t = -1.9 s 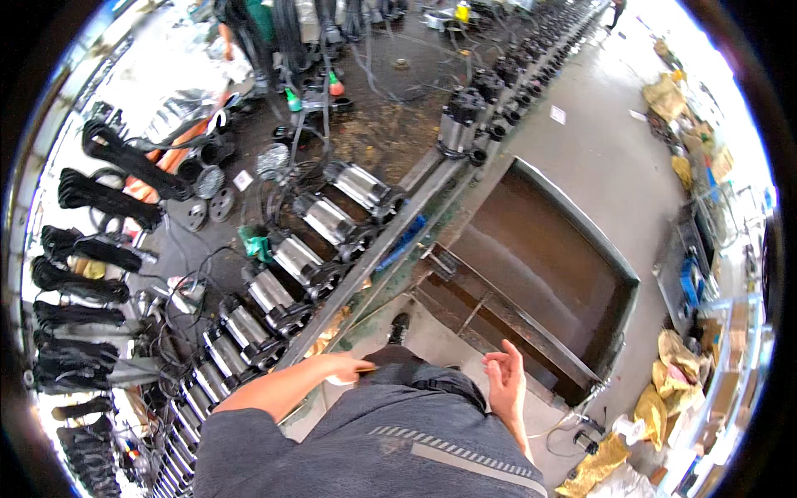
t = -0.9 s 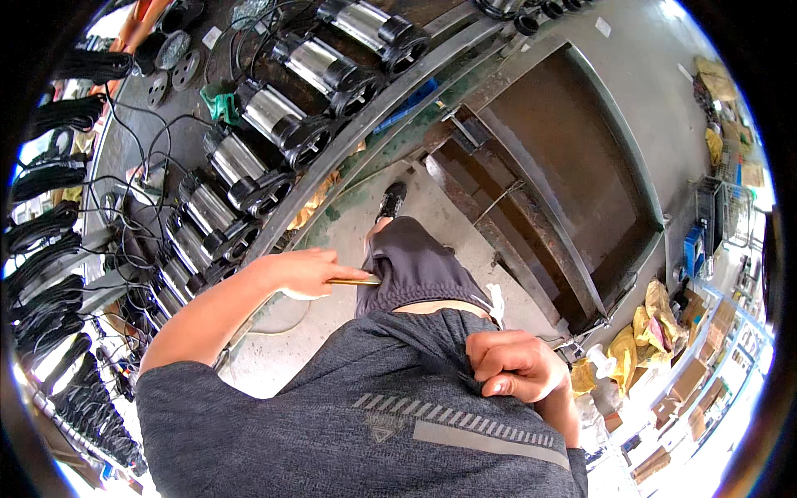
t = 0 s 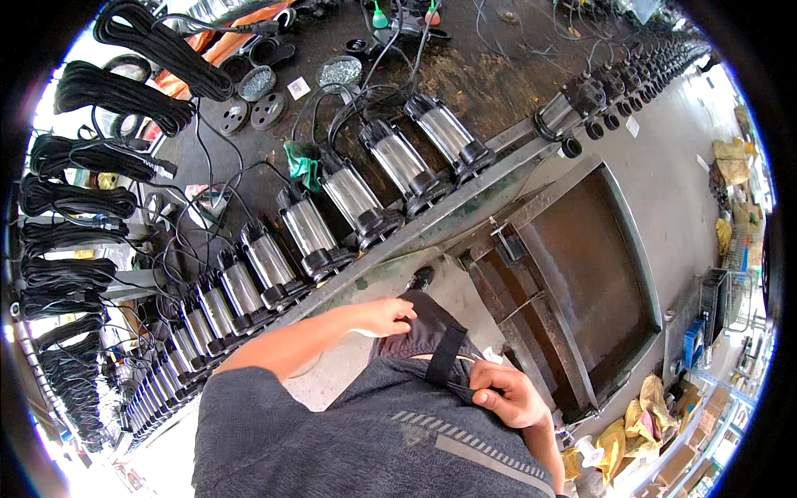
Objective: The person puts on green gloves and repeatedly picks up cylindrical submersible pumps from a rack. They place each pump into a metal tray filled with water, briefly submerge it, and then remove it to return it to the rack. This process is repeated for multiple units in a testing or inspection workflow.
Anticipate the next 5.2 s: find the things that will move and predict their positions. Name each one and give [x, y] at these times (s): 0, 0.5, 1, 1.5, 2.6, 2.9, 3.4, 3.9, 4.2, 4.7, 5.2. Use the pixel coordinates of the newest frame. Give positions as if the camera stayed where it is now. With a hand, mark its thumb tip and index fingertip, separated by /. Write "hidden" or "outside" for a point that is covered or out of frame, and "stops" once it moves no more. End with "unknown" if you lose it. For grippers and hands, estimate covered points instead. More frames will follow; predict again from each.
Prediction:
green work gloves: [301, 164] [309, 166] [418, 169] [556, 330] [596, 418] [594, 402] [579, 383] [593, 368] [591, 364] [588, 357] [585, 349]
left hand: [405, 321]/[408, 315] [311, 178]/[308, 154] [378, 175]/[376, 165] [534, 336]/[544, 324] [576, 361]/[585, 356] [571, 430]/[586, 411] [558, 398]/[563, 393] [560, 403]/[573, 412] [565, 396]/[576, 400] [597, 362]/[601, 357] [610, 317]/[607, 312]
right hand: [474, 397]/[477, 396] [470, 348]/[474, 350] [480, 313]/[484, 299] [560, 349]/[562, 331] [596, 423]/[606, 405] [583, 411]/[605, 397] [583, 385]/[562, 397] [571, 363]/[590, 338] [622, 329]/[594, 304] [654, 341]/[644, 293] [598, 365]/[584, 363]

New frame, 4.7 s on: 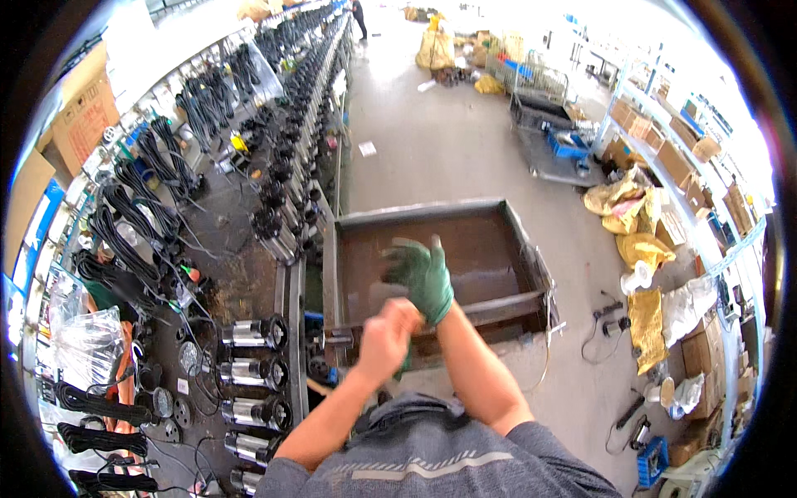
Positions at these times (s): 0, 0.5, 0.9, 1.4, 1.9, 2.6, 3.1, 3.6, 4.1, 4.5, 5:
green work gloves: [405, 321] [391, 325] [398, 333] [407, 333] [403, 333] [370, 330] [376, 323] hidden hidden hidden hidden
left hand: [409, 315]/[410, 310] [362, 298]/[366, 296] [366, 320]/[380, 311] [381, 336]/[384, 328] [401, 336]/[401, 339] [359, 323]/[365, 319] [386, 340]/[394, 329] [370, 301]/[391, 296] [348, 302]/[376, 288] [370, 296]/[363, 306] [366, 291]/[358, 308]
right hand: [435, 243]/[397, 243] [415, 314]/[412, 326] [419, 320]/[406, 333] [437, 314]/[412, 317] [409, 340]/[415, 340] [387, 384]/[385, 374] [392, 354]/[394, 345] [377, 363]/[378, 353] [386, 392]/[385, 386] [496, 308]/[503, 288] [505, 289]/[509, 292]

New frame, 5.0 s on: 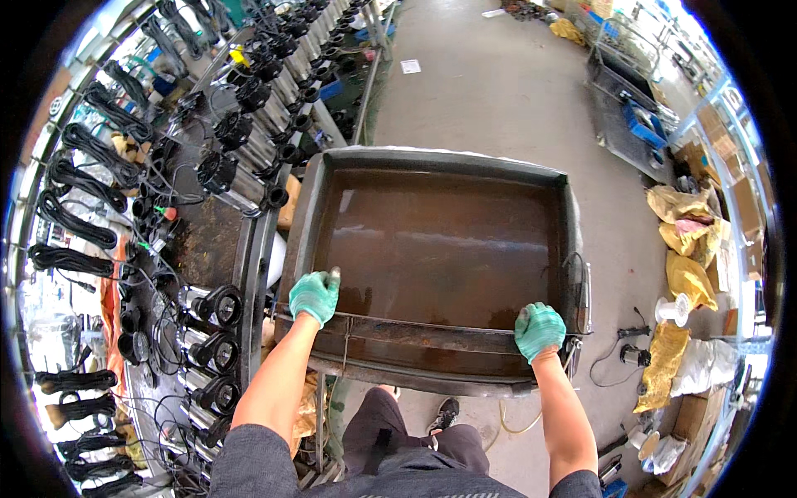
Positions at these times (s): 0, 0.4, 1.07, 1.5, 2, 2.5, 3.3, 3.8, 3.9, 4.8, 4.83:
metal water tank cart: [436, 261] [435, 233] [439, 162] [440, 139] [434, 124] [440, 116] stops
steel and black submersible pump: [233, 183] [233, 183] [233, 183] [233, 183] [233, 183] [233, 183] [233, 183] [233, 183] [233, 183] [263, 158] [271, 151]
left hand: [336, 270]/[327, 285] [341, 229]/[331, 237] [359, 144]/[347, 142] [367, 118]/[358, 115] [375, 107]/[366, 106] [373, 109]/[367, 100] [383, 69]/[429, 71] [375, 47]/[369, 36] [353, 62]/[335, 43] [220, 133]/[240, 154] [221, 127]/[240, 149]
right hand: [523, 310]/[527, 316] [526, 265]/[530, 270] [532, 166]/[535, 167] [532, 135]/[536, 137] [532, 123]/[532, 121] [520, 124]/[520, 106] [399, 88]/[370, 89] [321, 61]/[324, 32] [316, 49]/[324, 35] [377, 155]/[377, 155] [373, 161]/[374, 157]

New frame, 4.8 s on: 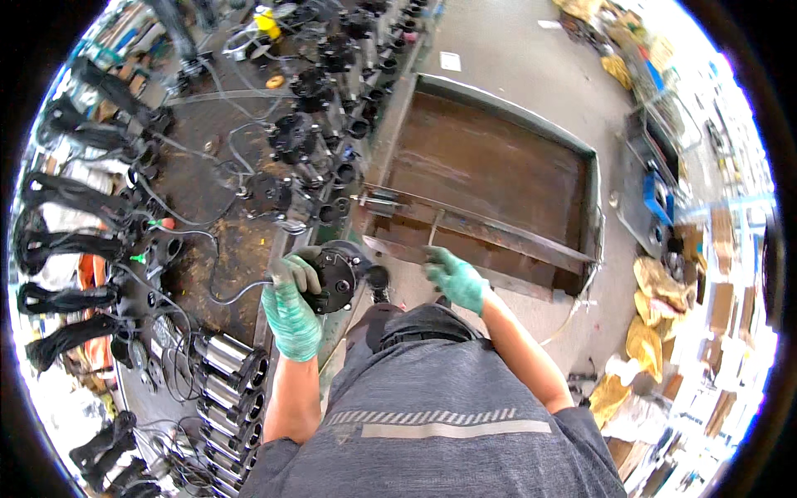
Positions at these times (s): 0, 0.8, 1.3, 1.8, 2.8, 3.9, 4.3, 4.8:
steel and black submersible pump: [334, 276] [460, 243] [451, 240] [446, 238] [442, 233] [447, 237] stops
metal T-shaped air fitting: hidden hidden [580, 302] [583, 305] [508, 262] [516, 267] [514, 264] [506, 265]
left hand: [278, 266]/[303, 286] [393, 226]/[392, 236] [427, 246]/[404, 224] [426, 244]/[400, 223] [426, 245]/[396, 216] [427, 248]/[405, 221] [427, 249]/[409, 226] [432, 250]/[412, 225]
right hand: [427, 269]/[425, 253] [507, 246]/[513, 235] [570, 295]/[579, 300] [584, 296]/[579, 297] [505, 266]/[505, 258] [523, 263]/[513, 269] [521, 253]/[514, 266] [514, 251]/[506, 271]

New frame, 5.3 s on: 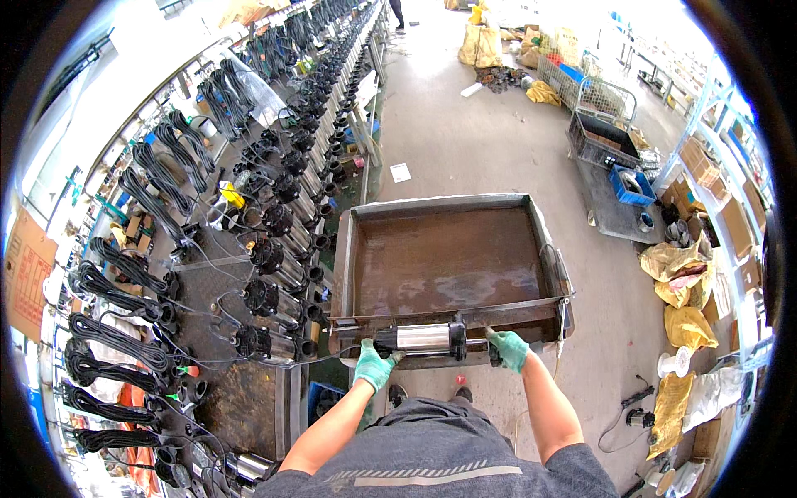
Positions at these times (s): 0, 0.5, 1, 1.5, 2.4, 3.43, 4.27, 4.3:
air hose with metal coupler: [562, 321] [562, 321] [562, 321] [562, 321] [549, 299] [504, 365] [567, 300] [565, 298]
right hand: [486, 331]/[484, 345] [482, 332]/[478, 334] [487, 334]/[480, 334] [481, 327]/[478, 340] [539, 301]/[545, 301] [496, 332]/[490, 335] [569, 306]/[569, 304] [565, 304]/[566, 302]

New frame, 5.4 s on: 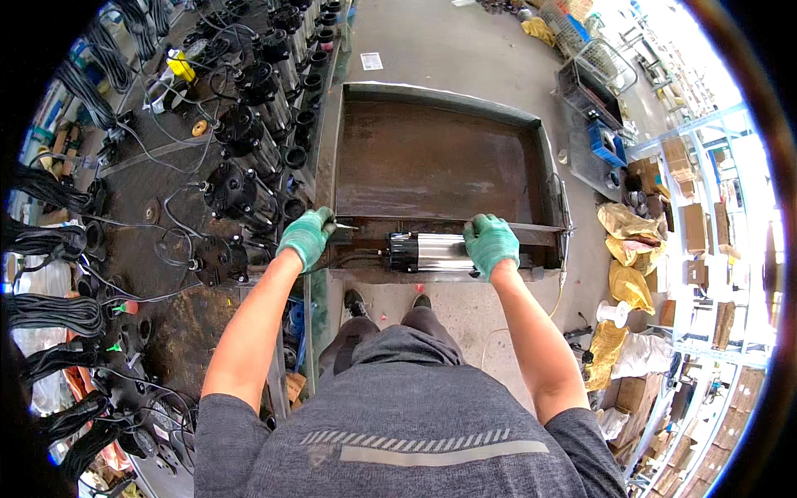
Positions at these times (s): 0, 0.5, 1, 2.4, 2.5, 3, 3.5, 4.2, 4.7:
metal socket wrench: [341, 227] [356, 255] [368, 252] [361, 253] [360, 253] [365, 252] [361, 252] stops
left hand: [331, 228]/[328, 220] [341, 250]/[346, 250] [355, 245]/[359, 249] [348, 248]/[356, 243] [348, 251]/[354, 245] [349, 258]/[348, 247] [351, 258]/[347, 244] [352, 261]/[348, 248] [351, 262]/[337, 251]

